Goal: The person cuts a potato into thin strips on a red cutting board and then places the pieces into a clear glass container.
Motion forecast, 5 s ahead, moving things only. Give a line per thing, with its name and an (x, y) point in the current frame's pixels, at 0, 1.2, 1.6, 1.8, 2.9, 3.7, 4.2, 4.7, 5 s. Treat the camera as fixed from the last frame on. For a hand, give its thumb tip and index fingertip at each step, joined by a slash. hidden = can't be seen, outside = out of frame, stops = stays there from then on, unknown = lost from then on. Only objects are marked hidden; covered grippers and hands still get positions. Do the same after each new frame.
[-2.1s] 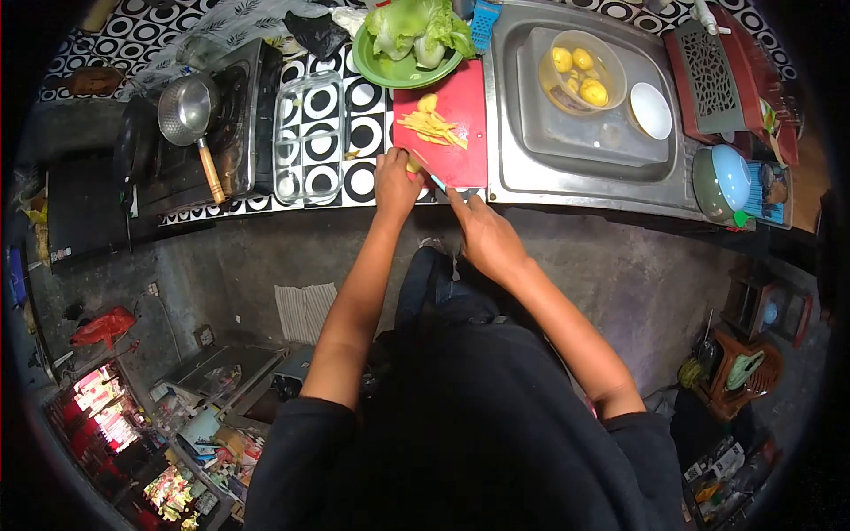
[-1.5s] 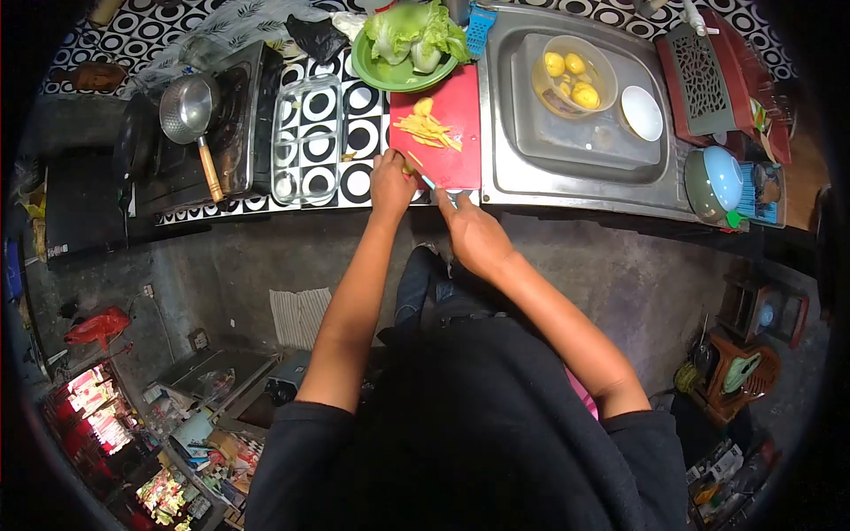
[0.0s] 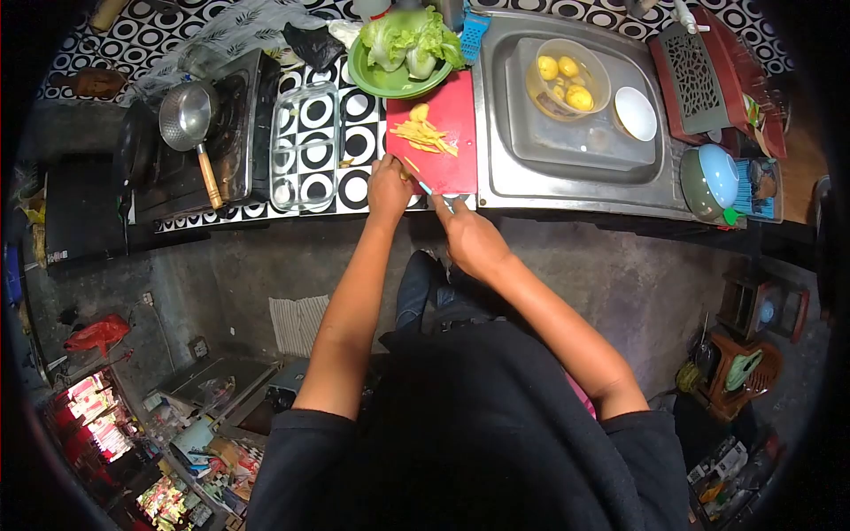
kitchen knife with light blue handle: (421, 183) (430, 191) (431, 190) (430, 189) (423, 182) (404, 165) stops
right hand: (457, 239)/(440, 193) (465, 246)/(451, 201) (469, 245)/(453, 203) unknown

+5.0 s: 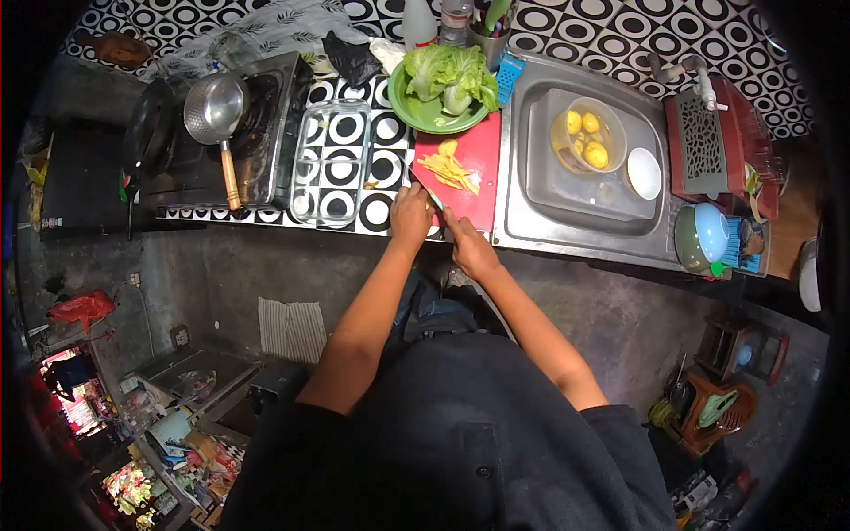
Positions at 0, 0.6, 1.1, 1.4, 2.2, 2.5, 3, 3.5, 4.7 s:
kitchen knife with light blue handle: (430, 195) (424, 188) (422, 185) (427, 181) (461, 190) (455, 184) (447, 211) (444, 215) (439, 218)
left hand: (431, 210)/(428, 196) (429, 210)/(427, 198) (429, 211)/(423, 195) (416, 203)/(415, 191) (439, 183)/(448, 170) (403, 180)/(403, 164) (434, 213)/(421, 189) (431, 208)/(424, 185) (426, 209)/(424, 186)
right hand: (459, 244)/(448, 205) (447, 237)/(439, 201) (450, 228)/(438, 195) (469, 230)/(450, 196) (497, 217)/(461, 193) (496, 232)/(479, 195) (471, 245)/(469, 222) (465, 253)/(464, 229) (456, 261)/(458, 232)

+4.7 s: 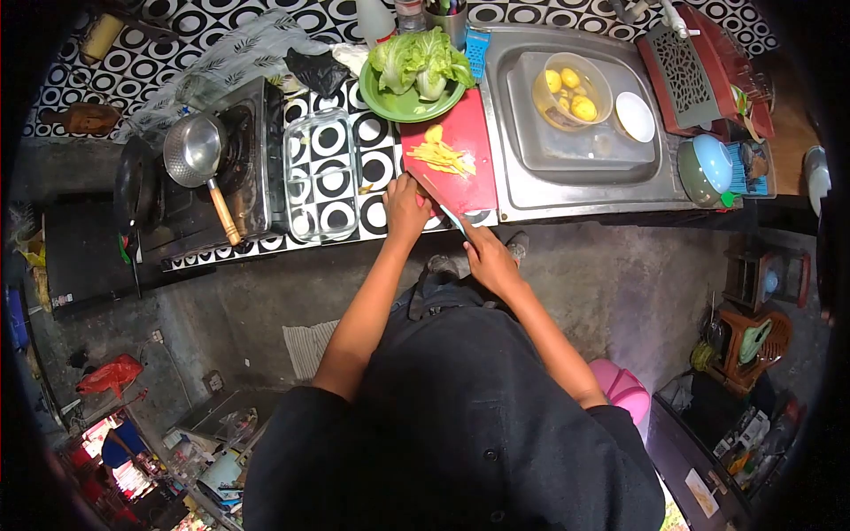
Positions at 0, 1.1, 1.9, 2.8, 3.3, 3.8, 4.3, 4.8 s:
kitchen knife with light blue handle: (441, 206) (443, 204) (442, 202) (440, 200) (435, 194) (428, 187) stops
right hand: (467, 245)/(463, 216) (470, 243)/(467, 217) (477, 253)/(463, 213) (476, 252)/(462, 212) (474, 250)/(460, 208) (466, 238)/(451, 198) stops

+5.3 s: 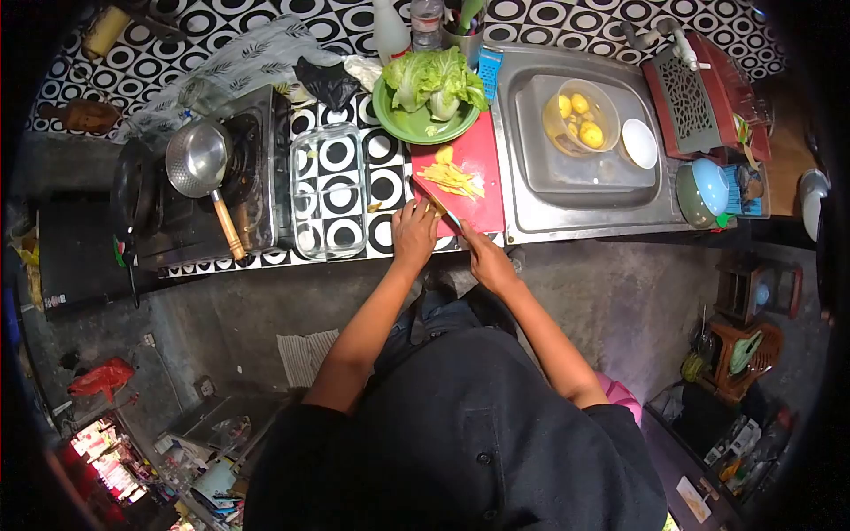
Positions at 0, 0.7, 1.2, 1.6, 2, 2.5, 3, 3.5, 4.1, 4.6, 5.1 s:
left hand: (437, 219)/(433, 206) (438, 219)/(434, 207) (437, 219)/(433, 208) (439, 220)/(435, 207) (439, 219)/(434, 205) (439, 218)/(436, 206) (439, 219)/(435, 210) (438, 219)/(436, 209) (438, 219)/(435, 209) (438, 220)/(436, 207) (417, 230)/(415, 213)

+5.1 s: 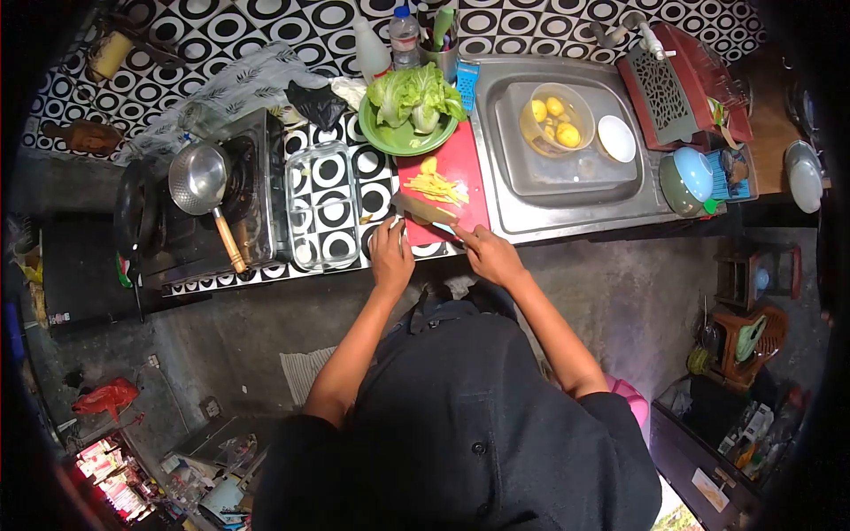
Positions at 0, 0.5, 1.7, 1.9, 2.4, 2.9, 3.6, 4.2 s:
left hand: (406, 237)/(403, 222) (430, 215)/(443, 203) (425, 228)/(410, 212) (430, 224)/(414, 206) (426, 227)/(416, 212) stops
right hand: (468, 250)/(454, 225) (485, 215)/(456, 209) (471, 220)/(461, 205) (466, 229)/(459, 216) (461, 245)/(455, 230) stops

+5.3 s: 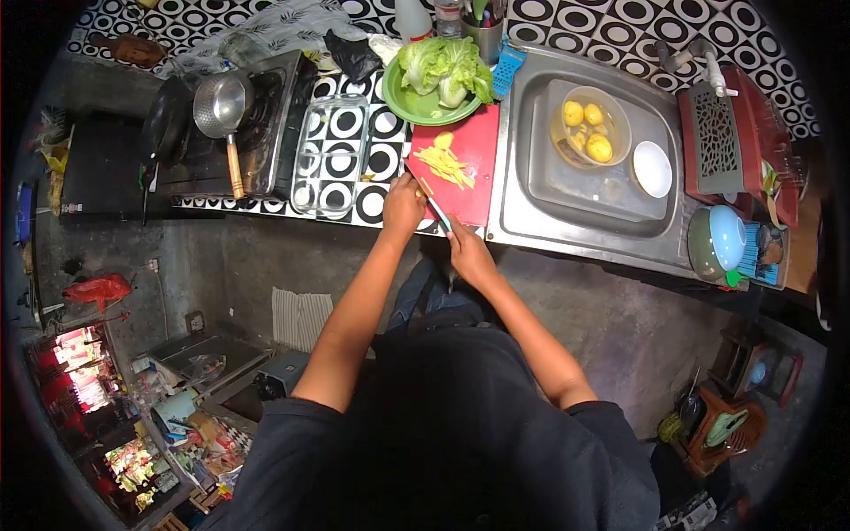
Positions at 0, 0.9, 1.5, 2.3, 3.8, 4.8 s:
kitchen knife with light blue handle: (429, 199) (427, 199) (428, 198) (425, 195) (417, 183) (424, 185)
right hand: (448, 234)/(447, 211) (448, 232)/(445, 213) (450, 233)/(448, 214) (444, 228)/(446, 206) (431, 211)/(433, 191) (441, 214)/(440, 196)

